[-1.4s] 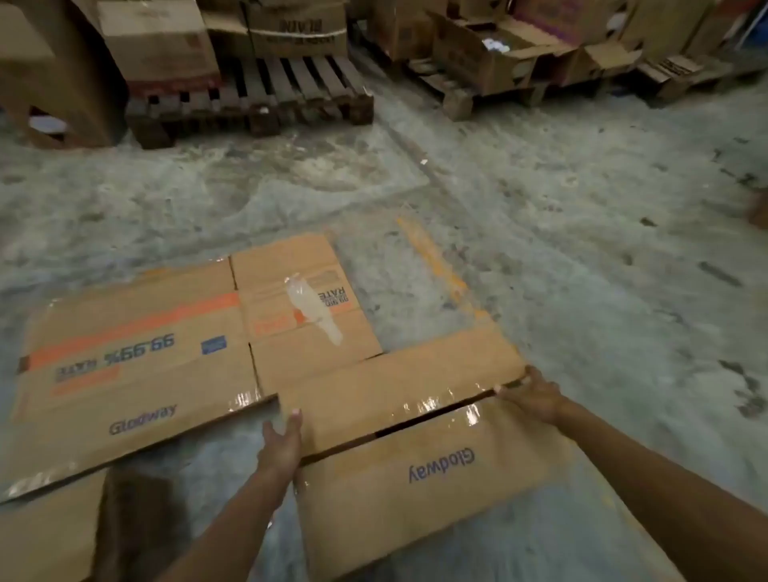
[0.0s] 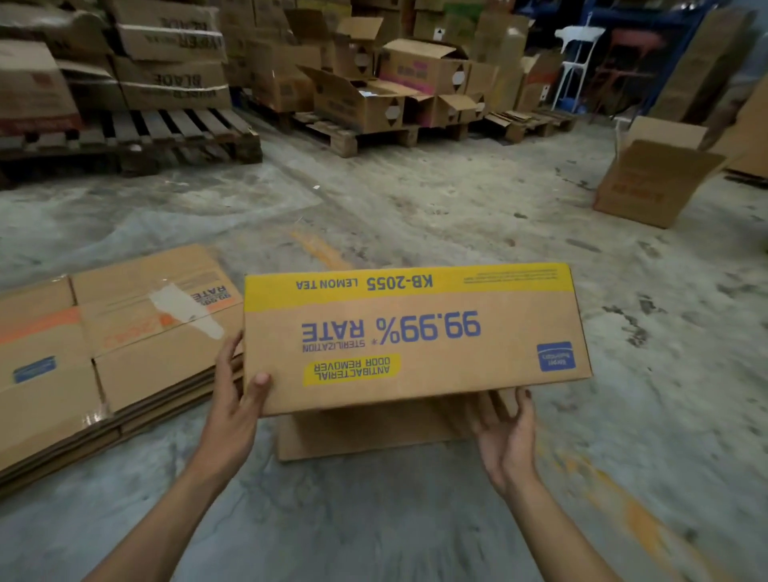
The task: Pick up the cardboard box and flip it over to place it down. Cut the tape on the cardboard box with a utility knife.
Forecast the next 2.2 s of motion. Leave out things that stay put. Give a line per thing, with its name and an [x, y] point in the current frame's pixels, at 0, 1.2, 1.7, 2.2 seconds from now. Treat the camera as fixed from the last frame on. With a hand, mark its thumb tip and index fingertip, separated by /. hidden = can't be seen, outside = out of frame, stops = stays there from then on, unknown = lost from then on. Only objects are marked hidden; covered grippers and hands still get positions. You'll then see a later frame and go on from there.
cardboard box with yellow stripe: [414, 342] [413, 378] [384, 380] [368, 370]
white utility knife: hidden outside [188, 545] [300, 446]
left hand: [265, 367]/[245, 329] [306, 424]/[322, 381] [310, 410]/[325, 380] [290, 349]/[301, 350]
right hand: [513, 388]/[513, 372] outside outside/[153, 575] [315, 439]/[320, 440]

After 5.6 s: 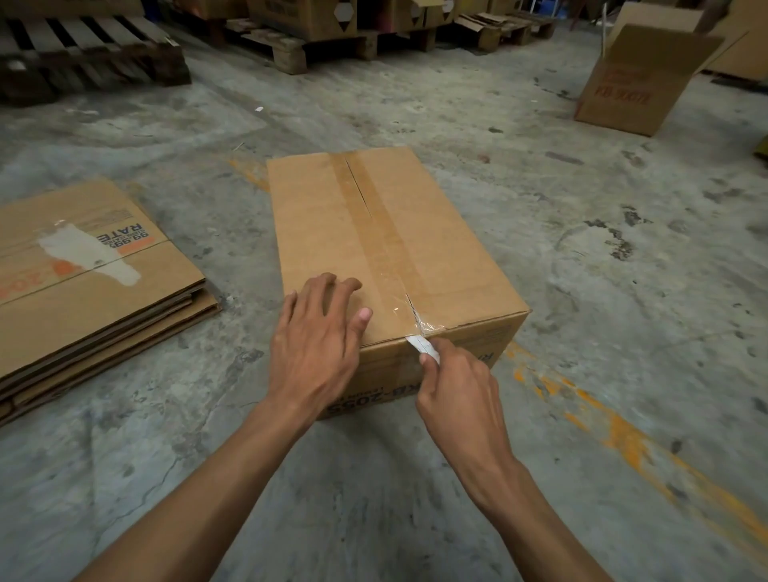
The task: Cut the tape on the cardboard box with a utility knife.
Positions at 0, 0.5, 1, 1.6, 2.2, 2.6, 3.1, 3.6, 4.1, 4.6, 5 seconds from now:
cardboard box with yellow stripe: [386, 274] [386, 272] [387, 274] [386, 275] [388, 275] [389, 276] [390, 277] [408, 318] [410, 321] [415, 298] [444, 302]
white utility knife: [424, 348] [457, 364] [469, 373] [457, 363] [433, 357] [433, 355] [458, 348] [422, 262] [424, 271] [442, 236] [451, 239]
left hand: [361, 306]/[354, 288] [369, 309]/[372, 283] [371, 311]/[370, 284] [372, 310]/[371, 284] [356, 296]/[366, 282] [349, 291]/[361, 283] [360, 286]/[360, 270] [394, 314]/[386, 311] [314, 222]/[290, 225] [307, 239]/[275, 220] [337, 303]/[295, 278]
right hand: [428, 350]/[423, 344] [467, 370]/[456, 365] [484, 374]/[453, 392] [472, 362]/[440, 372] [441, 349]/[417, 362] [441, 352]/[419, 372] [470, 348]/[458, 374] [435, 265]/[426, 284] [436, 268]/[435, 284] [455, 256]/[450, 256] [468, 255]/[454, 255]

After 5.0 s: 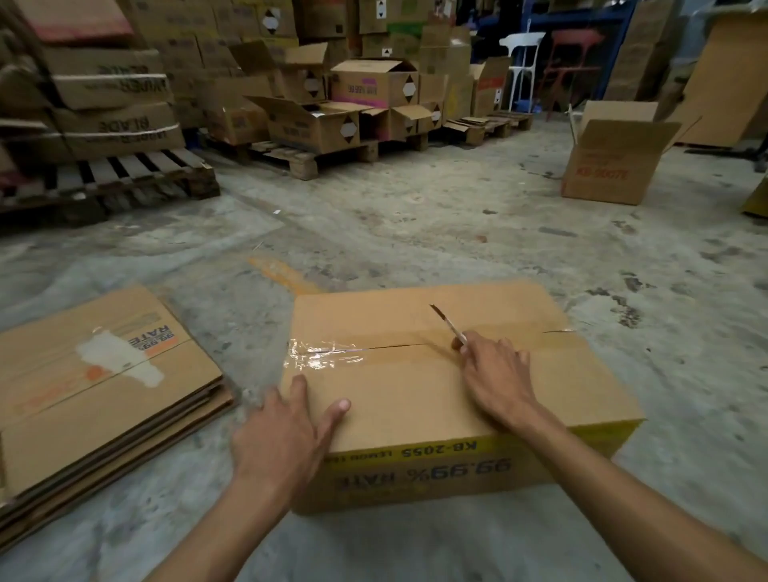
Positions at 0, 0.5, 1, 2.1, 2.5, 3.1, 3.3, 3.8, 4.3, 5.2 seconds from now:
cardboard box with yellow stripe: [450, 390] [466, 403] [429, 365] [378, 362] [378, 365] stops
white utility knife: [451, 326] [432, 393] [448, 341] [426, 456] [415, 443] [437, 436] [460, 457] [468, 448] [460, 451] [448, 422]
left hand: [345, 398]/[307, 374] [333, 339]/[329, 320] [333, 333]/[319, 328] [358, 393]/[340, 402] [357, 391]/[340, 399] [370, 397]/[362, 364] [371, 396]/[362, 365] [376, 399]/[363, 366] [375, 399]/[362, 366] [358, 367]/[353, 353]
right hand: [468, 341]/[456, 341] [430, 398]/[434, 371] [449, 346]/[445, 326] [434, 460]/[450, 477] [415, 437]/[432, 456] [435, 429]/[456, 457] [454, 451]/[467, 481] [479, 442]/[458, 480] [468, 439]/[448, 476] [452, 418]/[450, 455]

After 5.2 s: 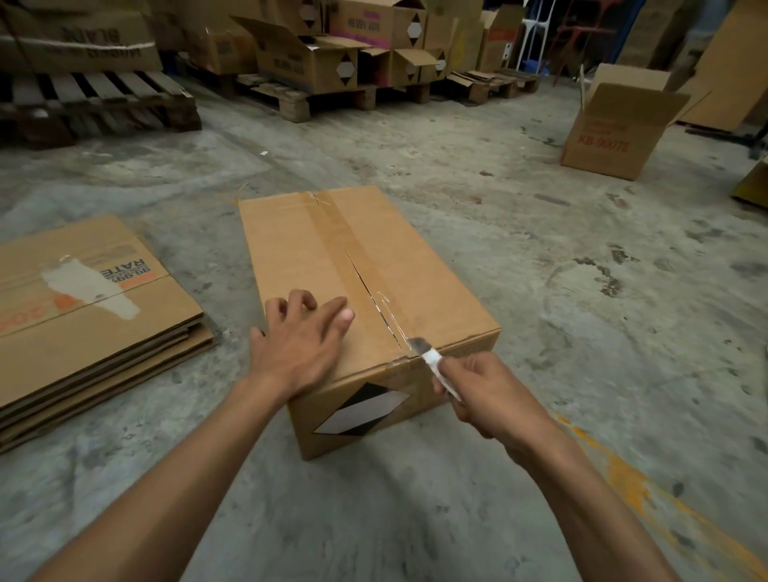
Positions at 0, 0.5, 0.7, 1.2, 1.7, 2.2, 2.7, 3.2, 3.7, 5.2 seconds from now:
cardboard box with yellow stripe: [362, 312] [359, 315] [359, 339] [371, 356] [343, 320] [339, 311] stops
white utility knife: [434, 364] [380, 288] [382, 288] [362, 281] [296, 228] [285, 226] [282, 225] [283, 225] [294, 228] [284, 232]
left hand: [346, 308]/[341, 296] [346, 313]/[332, 286] [352, 332]/[339, 301] [293, 269]/[282, 259] [271, 245]/[267, 236] [276, 247]/[265, 233] [267, 247]/[263, 234] stops
right hand: [438, 360]/[434, 394] [384, 289]/[388, 306] [388, 293]/[395, 315] [370, 288]/[372, 307] [305, 227]/[310, 233] [297, 227]/[299, 230] [288, 233]/[294, 229] [292, 237]/[299, 239] [308, 238]/[311, 244] [285, 238]/[293, 234]

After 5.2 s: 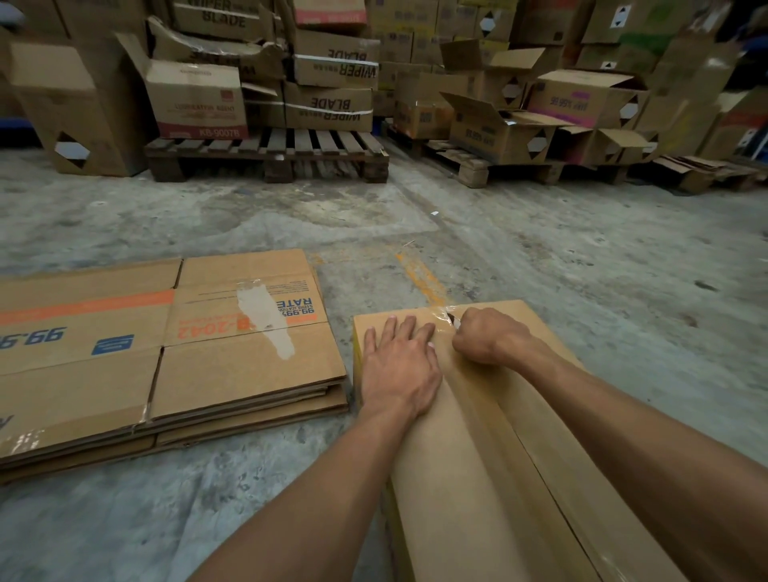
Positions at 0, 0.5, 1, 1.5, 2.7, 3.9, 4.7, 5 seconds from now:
cardboard box with yellow stripe: [498, 438] [506, 449] [516, 464] [529, 491] [530, 469] [532, 457] stops
white utility knife: [455, 320] [475, 353] [503, 397] [583, 526] outside outside outside outside
left hand: [430, 340]/[432, 316] [442, 341]/[437, 317] [470, 360]/[475, 345] [483, 377]/[479, 350] [572, 424]/[570, 398] [602, 478]/[613, 454] [567, 491]/[577, 458] [557, 493]/[574, 461]
right hand: [457, 330]/[463, 324] [481, 364]/[485, 353] [514, 408]/[512, 399] [597, 539]/[590, 534] outside outside outside outside

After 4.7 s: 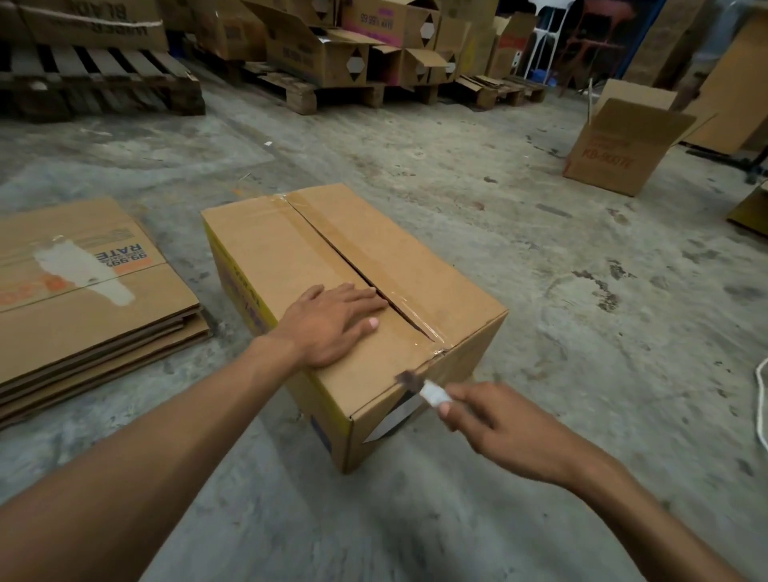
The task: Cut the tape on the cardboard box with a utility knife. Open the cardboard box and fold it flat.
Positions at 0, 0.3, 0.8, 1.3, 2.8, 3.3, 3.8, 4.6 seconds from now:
cardboard box with yellow stripe: [354, 306] [353, 307] [355, 306] [355, 307] [398, 304] [435, 284] [422, 246] [418, 260]
white utility knife: [432, 392] [302, 529] [245, 567] [262, 574] hidden hidden hidden hidden
left hand: [378, 316]/[387, 298] [370, 318]/[383, 298] [374, 318]/[384, 298] [373, 319]/[383, 296] [415, 270]/[379, 260] [423, 261]/[396, 262] [358, 161]/[378, 192] [243, 259]/[298, 270]
right hand: [434, 400]/[454, 428] [319, 530]/[320, 525] [276, 554]/[248, 516] [320, 482]/[294, 468] [518, 239]/[515, 241] [538, 195]/[550, 158] [495, 181]/[489, 113] [517, 322]/[509, 322]

